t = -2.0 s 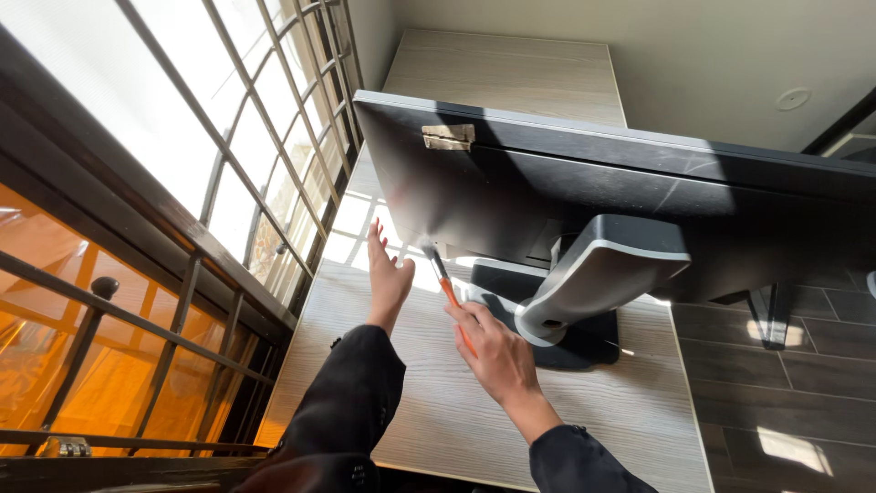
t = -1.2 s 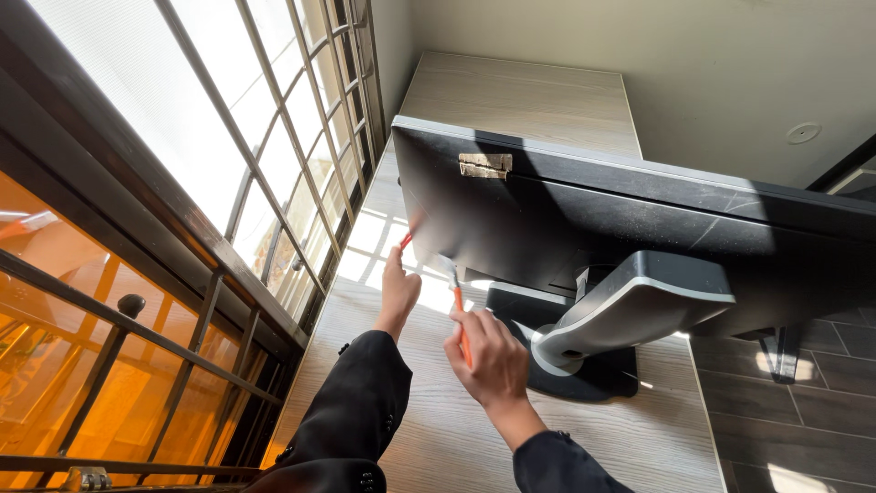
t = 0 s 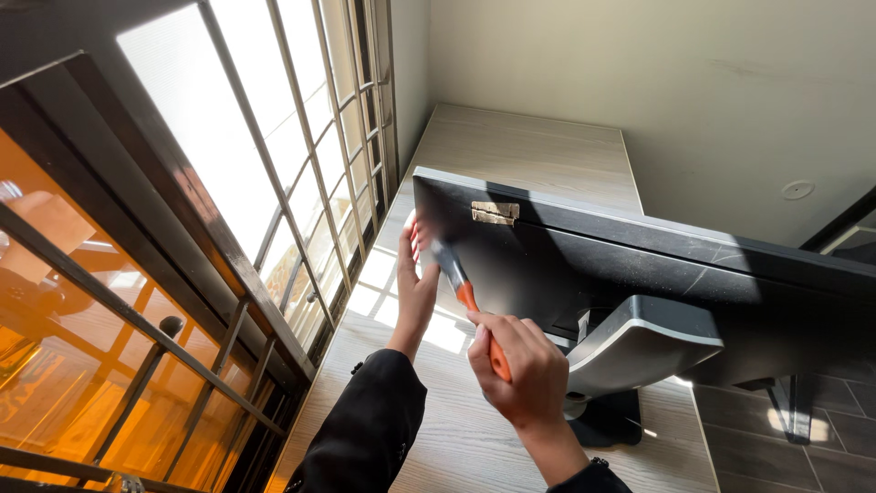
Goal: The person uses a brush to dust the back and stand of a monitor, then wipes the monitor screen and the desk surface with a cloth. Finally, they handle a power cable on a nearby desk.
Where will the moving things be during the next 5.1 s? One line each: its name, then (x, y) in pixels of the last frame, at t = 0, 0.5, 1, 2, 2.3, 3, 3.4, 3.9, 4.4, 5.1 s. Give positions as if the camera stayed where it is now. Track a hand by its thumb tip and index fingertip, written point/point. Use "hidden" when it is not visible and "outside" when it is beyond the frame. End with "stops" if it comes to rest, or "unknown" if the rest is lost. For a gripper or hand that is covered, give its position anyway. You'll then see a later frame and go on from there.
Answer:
orange-handled paintbrush: (472, 307) (504, 288) (489, 252) (475, 129) (493, 118) (476, 111) (480, 122) (505, 117) (524, 129) (663, 159)
left hand: (433, 262)/(418, 215) (435, 265)/(421, 223) (435, 265)/(421, 224) (444, 242)/(419, 180) (446, 243)/(419, 182) (446, 245)/(419, 181) (446, 245)/(421, 184) (446, 246)/(422, 183) (451, 254)/(415, 191) (500, 267)/(517, 205)
right hand: (484, 327)/(476, 311) (516, 309)/(507, 293) (488, 288)/(488, 264) (483, 100)/(485, 115) (488, 91)/(493, 113) (466, 72)/(473, 94) (467, 79)/(477, 93) (486, 79)/(496, 96) (523, 86)/(529, 109) (678, 127)/(670, 141)

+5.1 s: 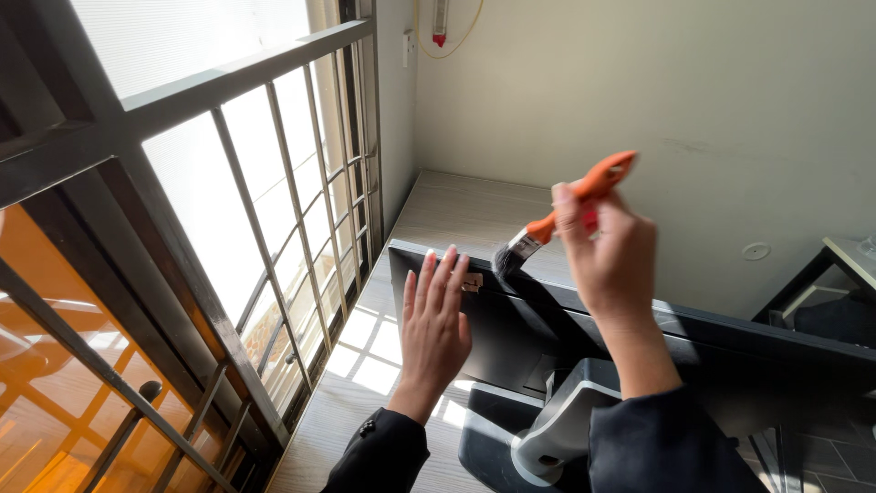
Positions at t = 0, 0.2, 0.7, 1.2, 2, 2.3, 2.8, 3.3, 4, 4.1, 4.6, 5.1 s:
orange-handled paintbrush: (561, 215) (594, 233) (653, 226) (670, 244) (785, 262) (868, 279) outside outside (803, 422) (850, 448) (736, 440) (736, 437)
left hand: (453, 316)/(462, 258) (462, 321)/(470, 262) (500, 331)/(518, 275) (538, 331)/(561, 277) (664, 340)/(648, 289) (650, 344)/(639, 289) (665, 350)/(663, 295) (679, 358)/(671, 302) (679, 368)/(667, 298) (672, 362)/(656, 301) (663, 365)/(644, 310) (653, 365)/(642, 309)
right hand: (566, 189)/(567, 200) (582, 198)/(599, 221) (654, 198)/(650, 211) (682, 217)/(680, 228) (813, 241)/(804, 250) outside outside outside (831, 433)/(836, 439) outside (743, 447)/(739, 442) (733, 443)/(735, 421)

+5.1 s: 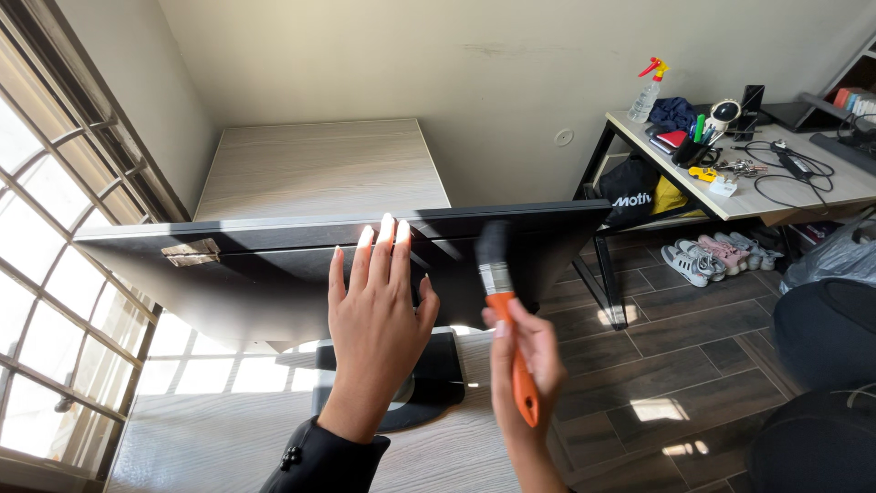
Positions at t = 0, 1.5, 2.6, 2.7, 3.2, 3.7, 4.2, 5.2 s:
orange-handled paintbrush: (506, 319) (461, 304) (374, 310) (344, 307) (265, 330) (282, 375) (256, 379) (165, 358)
left hand: (422, 281)/(400, 230) (360, 282)/(311, 241) (344, 293)/(280, 265) (342, 296)/(278, 269) (290, 318)/(231, 295) (270, 351)/(199, 323) (240, 372)/(177, 340) (201, 323)/(139, 292)
right hand: (504, 325)/(506, 305) (450, 295)/(463, 290) (362, 289)/(375, 301) (331, 296)/(343, 304) (247, 337)/(259, 316) (266, 367)/(282, 370) (243, 390)/(253, 366) (156, 382)/(153, 339)

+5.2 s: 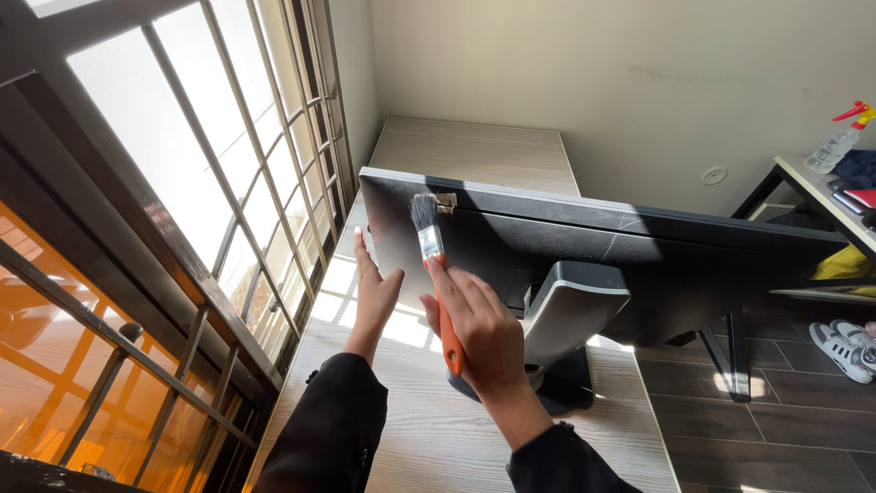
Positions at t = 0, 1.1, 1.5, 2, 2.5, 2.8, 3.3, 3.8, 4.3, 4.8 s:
orange-handled paintbrush: (439, 281) (472, 301) (493, 347) (505, 362) (503, 369) (506, 359) (495, 346) (464, 353) (475, 352) (477, 347)
left hand: (399, 267)/(358, 229) (405, 273)/(368, 236) (418, 291)/(380, 253) (444, 321)/(411, 274) (453, 331)/(423, 282) (454, 352)/(428, 304) (463, 407)/(466, 363) (469, 410)/(470, 376) (471, 416)/(467, 379) (466, 416)/(466, 378)
right hand: (427, 298)/(437, 263) (459, 318)/(469, 293) (487, 347)/(492, 336) (498, 355)/(505, 353) (497, 366)/(505, 367) (498, 355)/(507, 350) (484, 345)/(494, 339) (457, 370)/(466, 339) (465, 358)/(476, 340) (467, 356)/(477, 336)

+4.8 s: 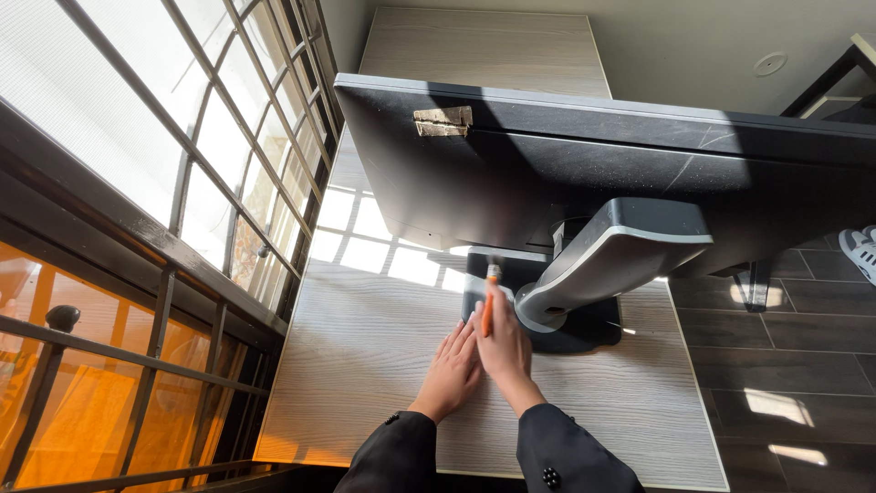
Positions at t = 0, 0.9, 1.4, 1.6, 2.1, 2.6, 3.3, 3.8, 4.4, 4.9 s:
orange-handled paintbrush: (490, 294) (527, 360) (543, 391) (545, 390) (599, 402) (701, 408) (839, 338) outside outside outside
left hand: (480, 365)/(478, 325) (465, 344)/(462, 316) (527, 402)/(531, 371) (532, 399)/(537, 375) (592, 413)/(584, 390) (697, 418)/(693, 397) (799, 338)/(784, 334) (829, 303)/(824, 307) outside outside
right hand: (479, 305)/(490, 282) (542, 355)/(522, 347) (566, 393)/(559, 393) (595, 398)/(583, 395) (646, 418)/(641, 398) (733, 415)/(733, 397) outside/(875, 323) outside outside outside

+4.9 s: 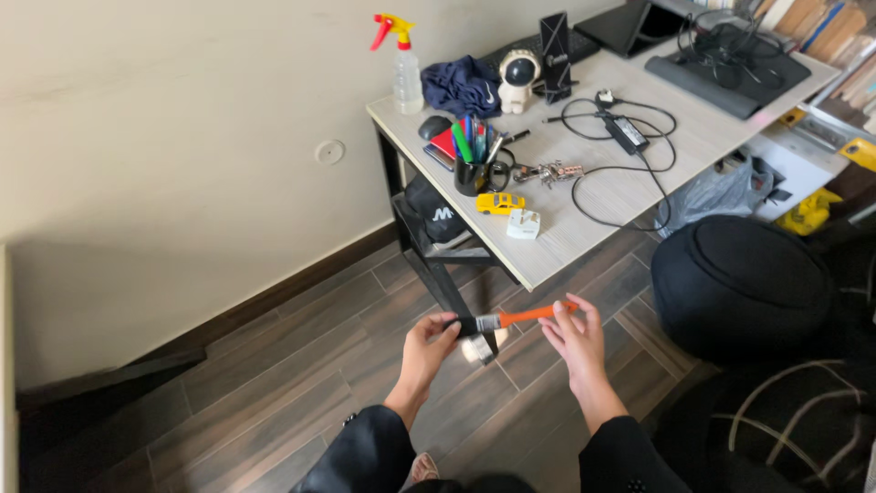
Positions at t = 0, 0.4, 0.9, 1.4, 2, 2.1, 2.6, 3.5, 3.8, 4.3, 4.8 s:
orange-handled paintbrush: (512, 318) (531, 256) (521, 240) (518, 238) (527, 227) (527, 227) (527, 227) hidden hidden hidden hidden
left hand: (455, 324)/(455, 315) (477, 269)/(479, 265) (483, 259)/(481, 257) (482, 259)/(479, 258) (476, 257)/(467, 250) (459, 261)/(450, 253) (317, 370)/(287, 358) outside outside outside outside
right hand: (559, 306)/(567, 298) (583, 241)/(580, 236) (555, 216)/(552, 215) (547, 216)/(545, 215) (535, 196)/(534, 191) (507, 203)/(505, 195) (355, 316)/(346, 298) outside outside outside outside

